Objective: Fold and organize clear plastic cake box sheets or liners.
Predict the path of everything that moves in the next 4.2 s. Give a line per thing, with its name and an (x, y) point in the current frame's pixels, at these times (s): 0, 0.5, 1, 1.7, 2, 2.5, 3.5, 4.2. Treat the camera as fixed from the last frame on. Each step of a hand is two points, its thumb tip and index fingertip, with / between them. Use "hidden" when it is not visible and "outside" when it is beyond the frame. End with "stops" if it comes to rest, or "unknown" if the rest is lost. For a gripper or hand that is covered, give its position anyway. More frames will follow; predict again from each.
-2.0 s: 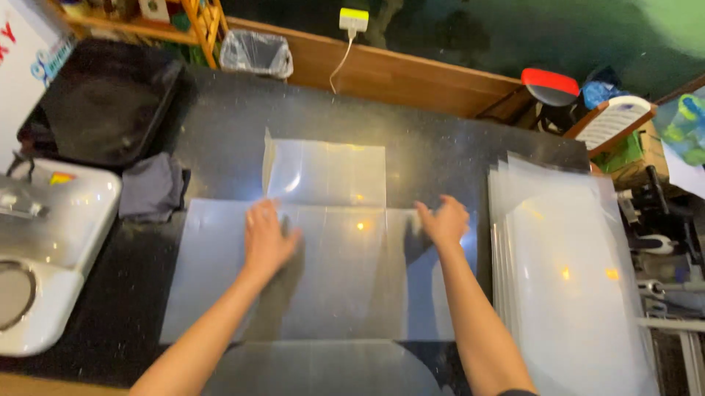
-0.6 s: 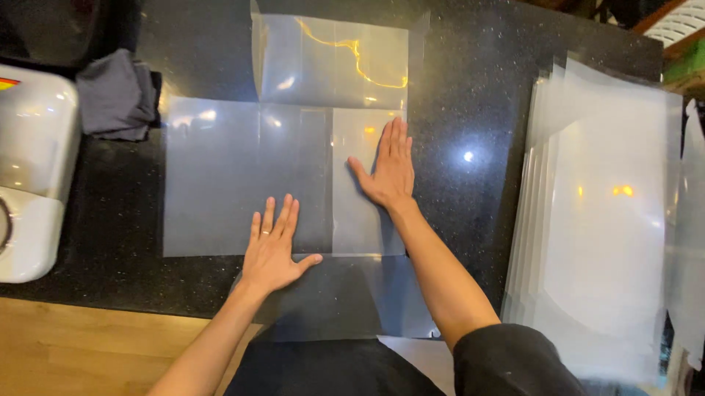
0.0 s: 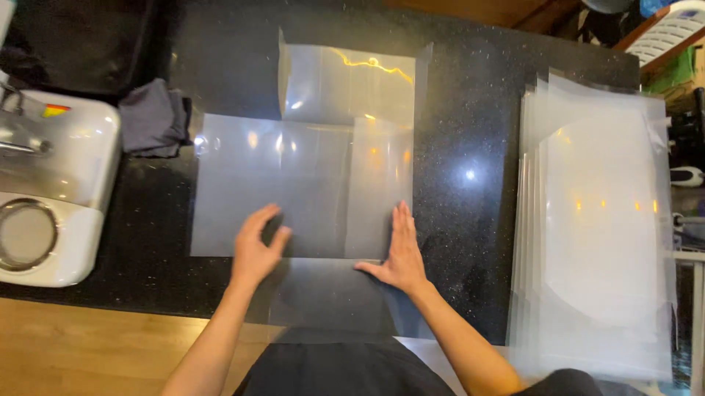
clear plastic cake box sheet: (344, 190) (345, 193) (347, 179) (342, 171) (345, 168) (351, 156) (360, 154) (371, 155)
left hand: (285, 232)/(272, 208) (232, 214)/(225, 189) (310, 190)/(277, 149) (331, 197)/(291, 141) (318, 185)/(302, 142) (328, 181)/(300, 133) (272, 180)/(274, 190) (275, 259)/(261, 241)
right hand: (360, 261)/(398, 209) (423, 227)/(424, 215) (431, 217)/(428, 207) (411, 220)/(380, 240) (268, 153)/(281, 128) (263, 136)/(276, 99) (417, 287)/(452, 288) (427, 274)/(444, 257)

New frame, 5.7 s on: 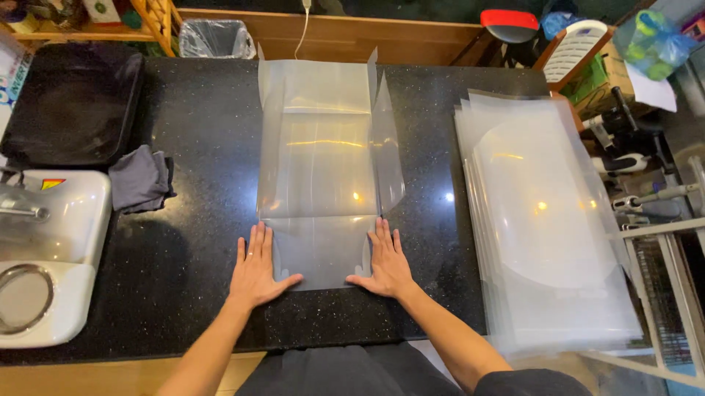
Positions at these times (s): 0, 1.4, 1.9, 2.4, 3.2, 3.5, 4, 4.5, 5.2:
clear plastic cake box sheet: (324, 166) (332, 183) (331, 178) (332, 180) (328, 180) (327, 183) (328, 190) (320, 196) (323, 197)
left hand: (298, 276)/(262, 228) (413, 216)/(399, 211) (400, 219)/(394, 215) (400, 218)/(394, 217) (388, 214)/(384, 214) (378, 212)/(375, 211) (396, 225)/(388, 212) (389, 212)/(383, 214) (371, 241)/(367, 224)
right hand: (349, 278)/(376, 230) (418, 199)/(410, 201) (419, 204)/(411, 205) (415, 207)/(409, 210) (417, 216)/(424, 223) (410, 222)/(422, 234) (402, 230)/(409, 235) (409, 241)/(409, 247) (421, 236)/(416, 248)

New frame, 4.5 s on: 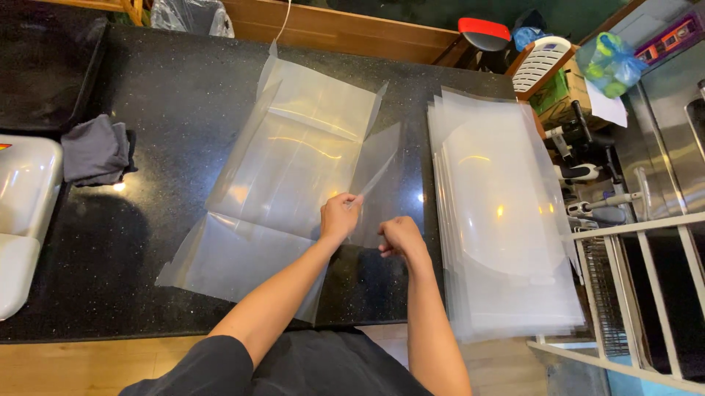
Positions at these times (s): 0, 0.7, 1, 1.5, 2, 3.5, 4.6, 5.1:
clear plastic cake box sheet: (294, 177) (297, 179) (297, 193) (296, 194) (296, 198) (302, 196) (310, 190) (314, 181)
thin clear protective film: (372, 181) (367, 183) (361, 184) (365, 184) (355, 184) (343, 180) (339, 175) (362, 171)
left hand: (363, 197)/(357, 200) (344, 227)/(341, 210) (343, 206)/(336, 206) (342, 201)/(349, 199) (334, 198)/(341, 197) (327, 200)/(330, 197) (330, 200)/(335, 179) (388, 106)/(387, 86)
right hand: (381, 227)/(381, 233) (393, 221)/(387, 233) (398, 219)/(395, 235) (393, 213)/(412, 187) (383, 154)/(382, 150) (376, 124)/(376, 123) (399, 101)/(396, 97) (387, 113)/(381, 103)

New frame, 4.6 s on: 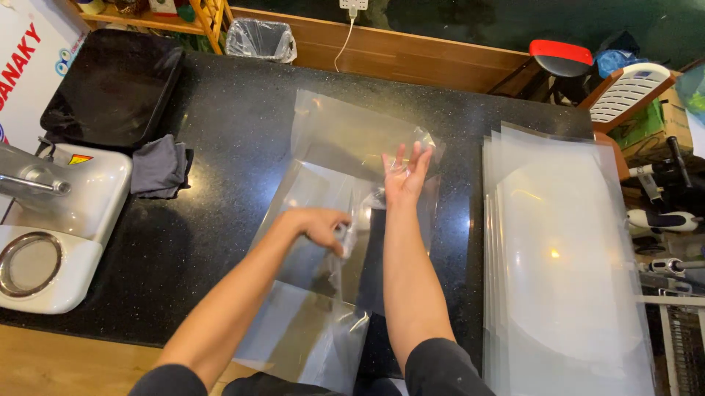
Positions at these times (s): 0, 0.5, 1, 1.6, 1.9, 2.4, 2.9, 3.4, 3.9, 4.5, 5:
clear plastic cake box sheet: (325, 236) (327, 233) (325, 231) (326, 232) (325, 234) (325, 232) (325, 235) (335, 236) (332, 235) (310, 238) (282, 248)
thin clear protective film: (350, 236) (368, 249) (368, 249) (368, 249) (368, 249) (368, 249) (371, 248) (390, 248) (390, 248) (339, 250) (326, 235)
left hand: (342, 254)/(352, 230) (414, 162)/(416, 140) (414, 169)/(412, 164) (406, 178)/(402, 174) (405, 182)/(400, 180) (407, 169)/(404, 172) (387, 159)/(368, 149) (382, 165)/(376, 168) (377, 189)/(371, 186) (324, 169)/(325, 174) (349, 176)/(353, 186)
right hand: (430, 154)/(428, 146) (415, 167)/(409, 154) (416, 173)/(409, 158) (412, 173)/(403, 161) (411, 176)/(401, 166) (411, 174)/(401, 167) (403, 166)/(398, 158) (392, 151)/(381, 139) (368, 155)/(370, 138) (354, 204)/(373, 168) (334, 267)/(358, 226)

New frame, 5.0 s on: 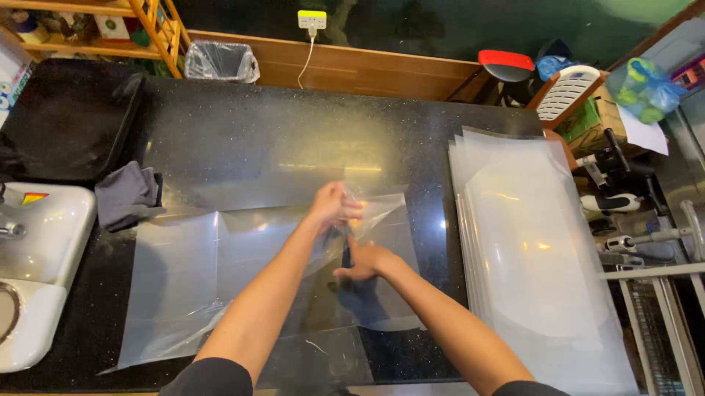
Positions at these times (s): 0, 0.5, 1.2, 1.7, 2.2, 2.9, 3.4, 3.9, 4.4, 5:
clear plastic cake box sheet: (281, 262) (286, 273) (292, 267) (296, 266) (300, 269) (300, 269) (295, 272) (290, 281) stops
thin clear protective film: (328, 242) (334, 290) (335, 308) (338, 302) (340, 302) (335, 302) (332, 293) (329, 298) (332, 295) (324, 303)
left hand: (341, 182)/(346, 192) (383, 234)/(364, 233) (383, 243)/(369, 235) (381, 251)/(371, 241) (376, 250)/(367, 243) (371, 238)/(358, 234) (341, 234)/(342, 240) (339, 241)/(346, 244) (334, 239)/(338, 242) (334, 248)/(331, 248)
right hand: (336, 274)/(354, 231) (409, 218)/(393, 207) (397, 202)/(398, 205) (404, 211)/(416, 207) (412, 207)/(414, 205) (386, 211)/(395, 201) (411, 230)/(424, 224) (422, 221)/(425, 222) (397, 244)/(400, 246) (333, 253)/(346, 248)

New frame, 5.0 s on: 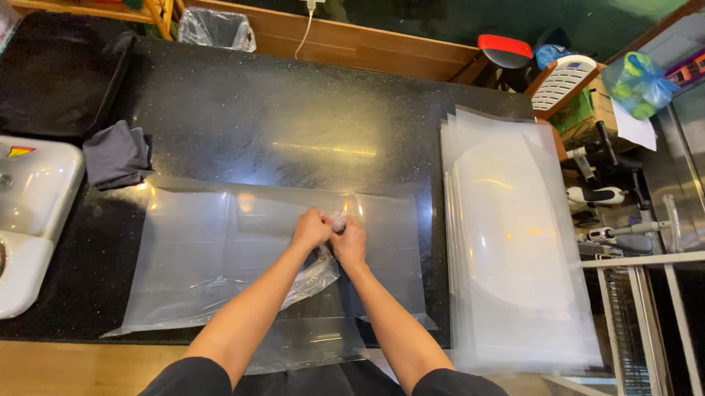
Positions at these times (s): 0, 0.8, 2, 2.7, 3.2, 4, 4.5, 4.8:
clear plastic cake box sheet: (289, 251) (289, 253) (291, 243) (292, 243) (296, 239) (292, 239) (289, 244) (293, 250)
thin clear protective film: (316, 272) (311, 270) (309, 262) (309, 259) (302, 250) (294, 227) (274, 233) (271, 234)
left hand: (328, 223)/(325, 223) (326, 220)/(325, 222) (325, 221)/(319, 224) (326, 224)/(319, 230) (302, 204)/(303, 210) (320, 164)/(312, 160) (254, 155)/(267, 164) (246, 159)/(258, 166)
right hand: (327, 226)/(340, 222) (341, 214)/(335, 217) (341, 170)/(345, 171) (344, 146)/(348, 150) (352, 145)/(356, 146) (324, 178)/(333, 173) (302, 181)/(313, 145) (277, 185)/(281, 145)

